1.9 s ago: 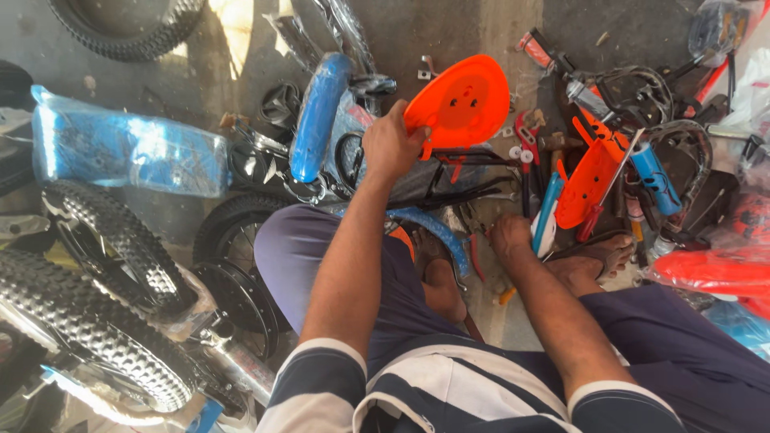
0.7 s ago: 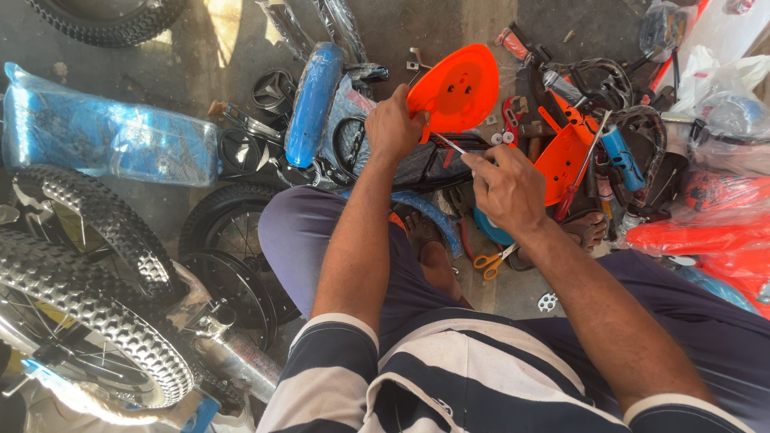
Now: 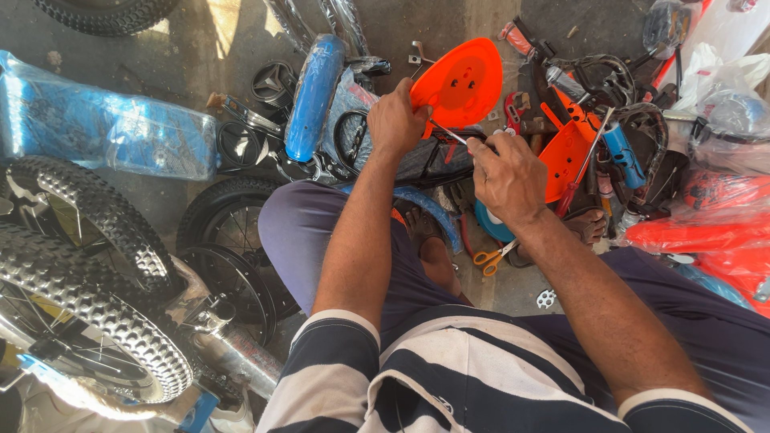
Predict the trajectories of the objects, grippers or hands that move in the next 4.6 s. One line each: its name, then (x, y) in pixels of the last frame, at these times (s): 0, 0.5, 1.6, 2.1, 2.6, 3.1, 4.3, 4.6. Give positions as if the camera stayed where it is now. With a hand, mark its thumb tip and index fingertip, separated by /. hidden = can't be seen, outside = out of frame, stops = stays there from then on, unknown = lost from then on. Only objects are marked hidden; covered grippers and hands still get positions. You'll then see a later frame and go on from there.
orange plastic backrest: (460, 84) (460, 83) (461, 85) (460, 85) (461, 85) (455, 71) (466, 68) (465, 70)
black carrier rack with plastic-wrapped pad: (415, 155) (415, 155) (416, 156) (418, 156) (418, 159) (413, 146) (428, 140) (426, 141)
short red-handled screwdriver: (466, 143) (464, 143) (461, 144) (462, 154) (467, 151) (461, 135) (473, 120) (472, 129)
left hand: (428, 109)/(410, 91) (427, 109)/(411, 92) (429, 110)/(413, 90) (428, 112)/(412, 98) (428, 113)/(412, 97) (421, 92)/(408, 76) (436, 89)/(424, 66) (431, 92)/(418, 71)
right hand: (476, 158)/(472, 141) (476, 159)/(470, 140) (473, 161)/(470, 141) (464, 161)/(470, 161) (472, 144)/(466, 143) (464, 139)/(463, 121) (487, 137)/(488, 129) (472, 141)/(477, 115)

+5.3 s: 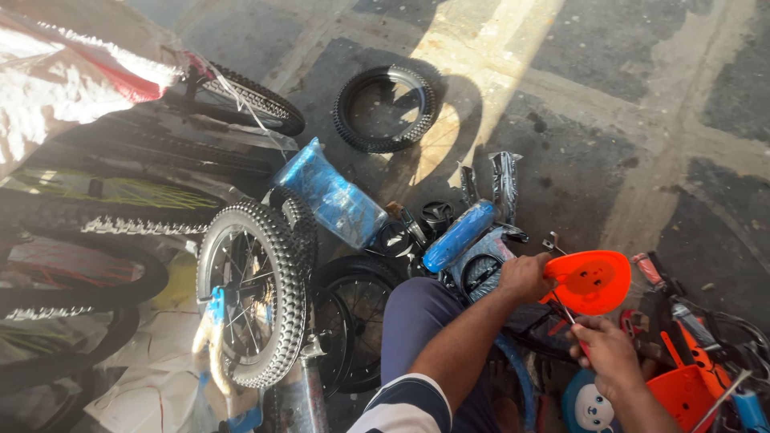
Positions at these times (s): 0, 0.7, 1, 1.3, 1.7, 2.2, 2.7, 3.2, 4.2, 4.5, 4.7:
orange plastic backrest: (588, 281) (583, 274) (579, 286) (582, 284) (579, 275) (579, 280) (579, 284) (580, 285) (566, 238) stops
black carrier rack with plastic-wrapped pad: (529, 315) (519, 305) (507, 318) (509, 314) (514, 305) (515, 309) (507, 309) (507, 311) (517, 266) stops
short red-handled screwdriver: (574, 325) (569, 320) (567, 324) (577, 331) (571, 311) (566, 322) (570, 330) (571, 322) (593, 347) (565, 323) (545, 288)
teal backrest with white bear face: (592, 404) (592, 404) (592, 404) (592, 404) (592, 404) (592, 404) (592, 404) (592, 404) (592, 404) (592, 404) (599, 383)
left hand: (554, 283)/(547, 266) (550, 279)/(545, 253) (547, 291)/(537, 273) (553, 288)/(543, 271) (549, 276)/(544, 257) (552, 283)/(544, 262) (555, 286)/(544, 270) (553, 292)/(543, 270) (577, 327)/(567, 309) (576, 318)/(576, 333) (557, 296)/(547, 311)
right hand: (575, 322)/(570, 318) (570, 332)/(570, 319) (573, 350)/(575, 336) (581, 344)/(585, 331) (575, 334)/(578, 317) (570, 342)/(573, 327) (572, 336)/(574, 328) (577, 346)/(577, 335) (587, 365)/(592, 352) (584, 361)/(586, 356) (570, 400)/(584, 394)

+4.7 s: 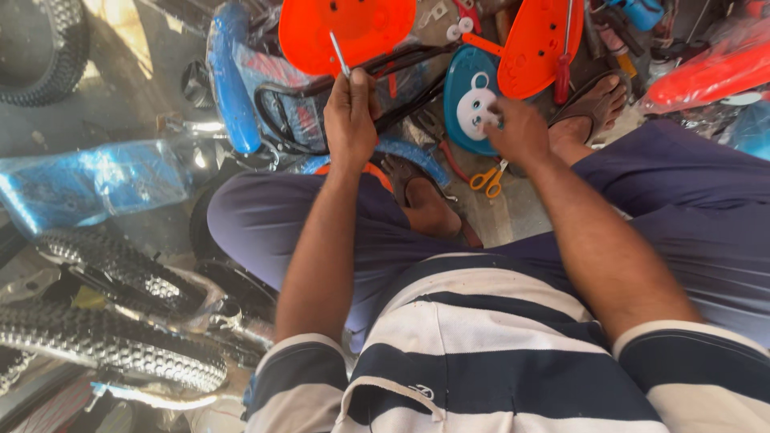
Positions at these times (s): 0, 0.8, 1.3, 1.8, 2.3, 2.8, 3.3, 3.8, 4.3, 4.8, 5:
short red-handled screwdriver: (346, 75) (383, 83) (384, 81) (378, 88) (392, 78) (392, 75) (399, 70) (424, 71) (402, 125) (448, 143) (455, 157)
teal backrest with white bear face: (475, 105) (512, 55) (644, 14) outside stops
yellow-handled scissors: (491, 178) (491, 178) (491, 178) (491, 178) (491, 178) (491, 178) (519, 154) (571, 80) (562, 78) stops
left hand: (361, 72)/(375, 92) (409, 82)/(391, 104) (409, 87)/(395, 96) (403, 90)/(389, 98) (407, 89)/(392, 95) (404, 87)/(390, 92) (410, 90)/(396, 94) (438, 94)/(419, 95) (413, 135)/(418, 140) (458, 117)/(451, 119) (445, 107)/(435, 97)
right hand: (480, 126)/(489, 107) (525, 75)/(532, 50) (656, 47)/(659, 36) (535, 93)/(536, 94) (468, 133)/(490, 128) (488, 145)/(490, 137) (533, 127)/(531, 122) (560, 89)/(575, 78) (453, 134)/(455, 126) (482, 83)/(475, 72) (478, 82)/(477, 73)

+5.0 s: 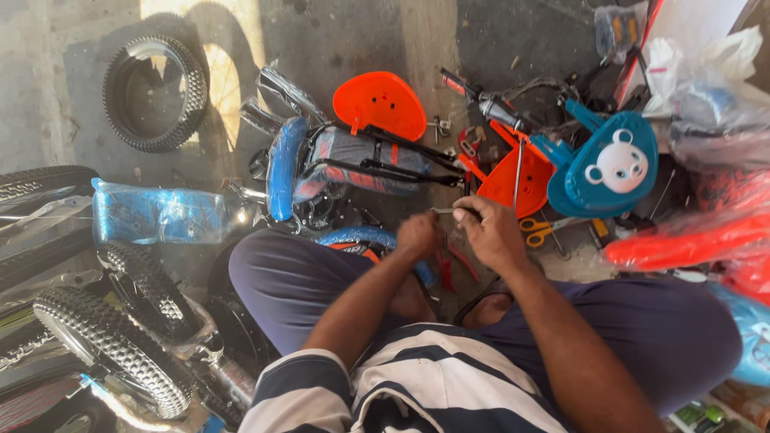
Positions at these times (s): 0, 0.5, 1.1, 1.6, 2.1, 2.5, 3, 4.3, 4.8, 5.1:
orange plastic backrest: (379, 105) (379, 105) (260, 185) (250, 243) (250, 234) (244, 235) (233, 236) (234, 241) (239, 253) (238, 252)
black carrier rack with plastic-wrapped pad: (363, 162) (373, 178) (243, 283) (251, 335) (242, 345) (241, 343) (233, 345) (243, 341) (265, 348) (265, 351)
left hand: (441, 229)/(435, 220) (396, 195)/(397, 187) (247, 340)/(257, 312) (271, 379)/(282, 355) (288, 347)/(271, 324) (294, 351)/(274, 320) (286, 350)/(283, 329) (289, 358)/(288, 337) (303, 334)/(295, 331) (294, 345)/(288, 332)
right hand: (455, 212)/(458, 206) (445, 216)/(445, 210) (444, 197)/(445, 198) (307, 258)/(307, 252) (305, 249)/(306, 232) (295, 244)/(295, 225) (280, 254)/(285, 246) (285, 291)/(283, 285) (289, 290)/(288, 288) (291, 288)/(291, 287)

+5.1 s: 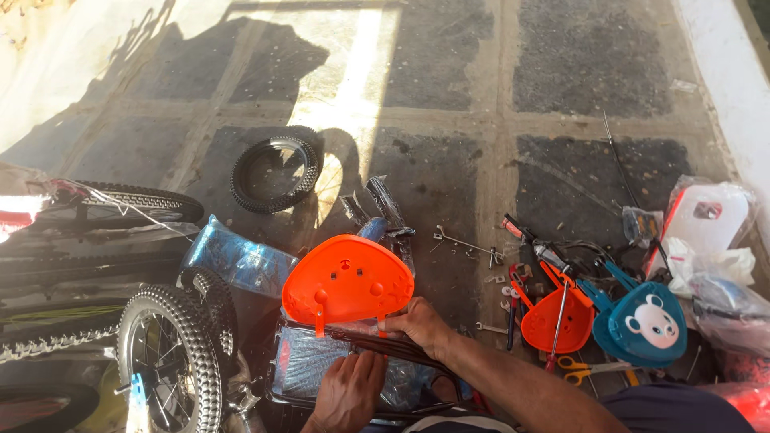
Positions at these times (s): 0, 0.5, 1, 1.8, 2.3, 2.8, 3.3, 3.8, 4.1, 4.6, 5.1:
orange plastic backrest: (348, 280) (349, 285) (349, 288) (348, 292) (352, 284) (345, 289) (340, 299) stops
black carrier rack with plastic-wrapped pad: (351, 370) (354, 375) (351, 377) (361, 375) (359, 368) (361, 383) stops
left hand: (380, 372)/(377, 358) (386, 365)/(384, 337) (385, 362)/(385, 348) (388, 365)/(388, 346) (388, 362)/(387, 343) (388, 352)/(382, 345) (388, 358)/(385, 358) (375, 360)/(373, 356) (369, 342)/(367, 341) (379, 338)/(374, 337) (380, 335)/(377, 332)
right hand: (381, 324)/(380, 324) (384, 331)/(389, 333) (415, 375)/(423, 357) (400, 360)/(395, 351) (398, 356)/(394, 350) (392, 354)/(393, 346) (401, 318)/(409, 311) (388, 306)/(394, 300) (390, 308)/(396, 302) (392, 313)/(398, 311) (392, 325)/(395, 303)

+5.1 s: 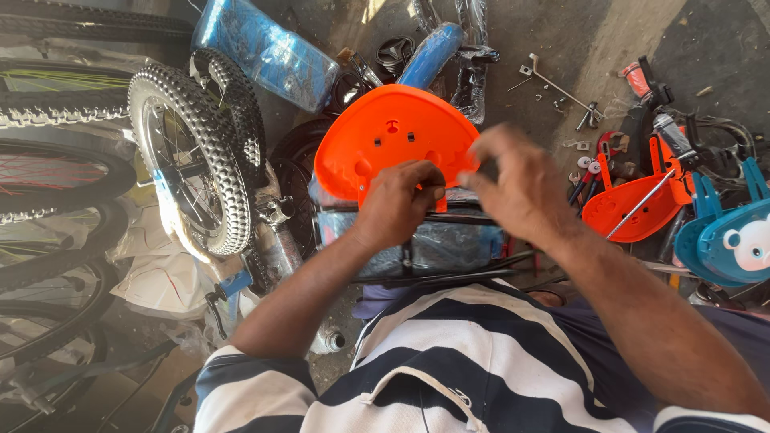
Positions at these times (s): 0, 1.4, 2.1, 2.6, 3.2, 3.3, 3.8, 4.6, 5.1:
orange plastic backrest: (397, 142) (425, 175) (409, 157) (400, 155) stops
black carrier rack with plastic-wrapped pad: (407, 244) (421, 260) (413, 255) (419, 252) (420, 250) (421, 250) (418, 252) (416, 252) (411, 251)
left hand: (441, 191)/(437, 186) (451, 141)/(468, 145) (413, 175)/(418, 153) (443, 196)/(450, 187) (439, 192)/(444, 184) (439, 193)/(443, 185) (438, 192)/(444, 187) (440, 193)/(444, 188) (411, 132)/(397, 98)
right hand: (460, 184)/(470, 156) (473, 206)/(474, 196) (457, 201)/(463, 196) (483, 188)/(470, 170) (479, 183)/(466, 176) (478, 182)/(467, 179) (464, 198)/(453, 191) (453, 205)/(453, 196) (455, 203)/(452, 192)

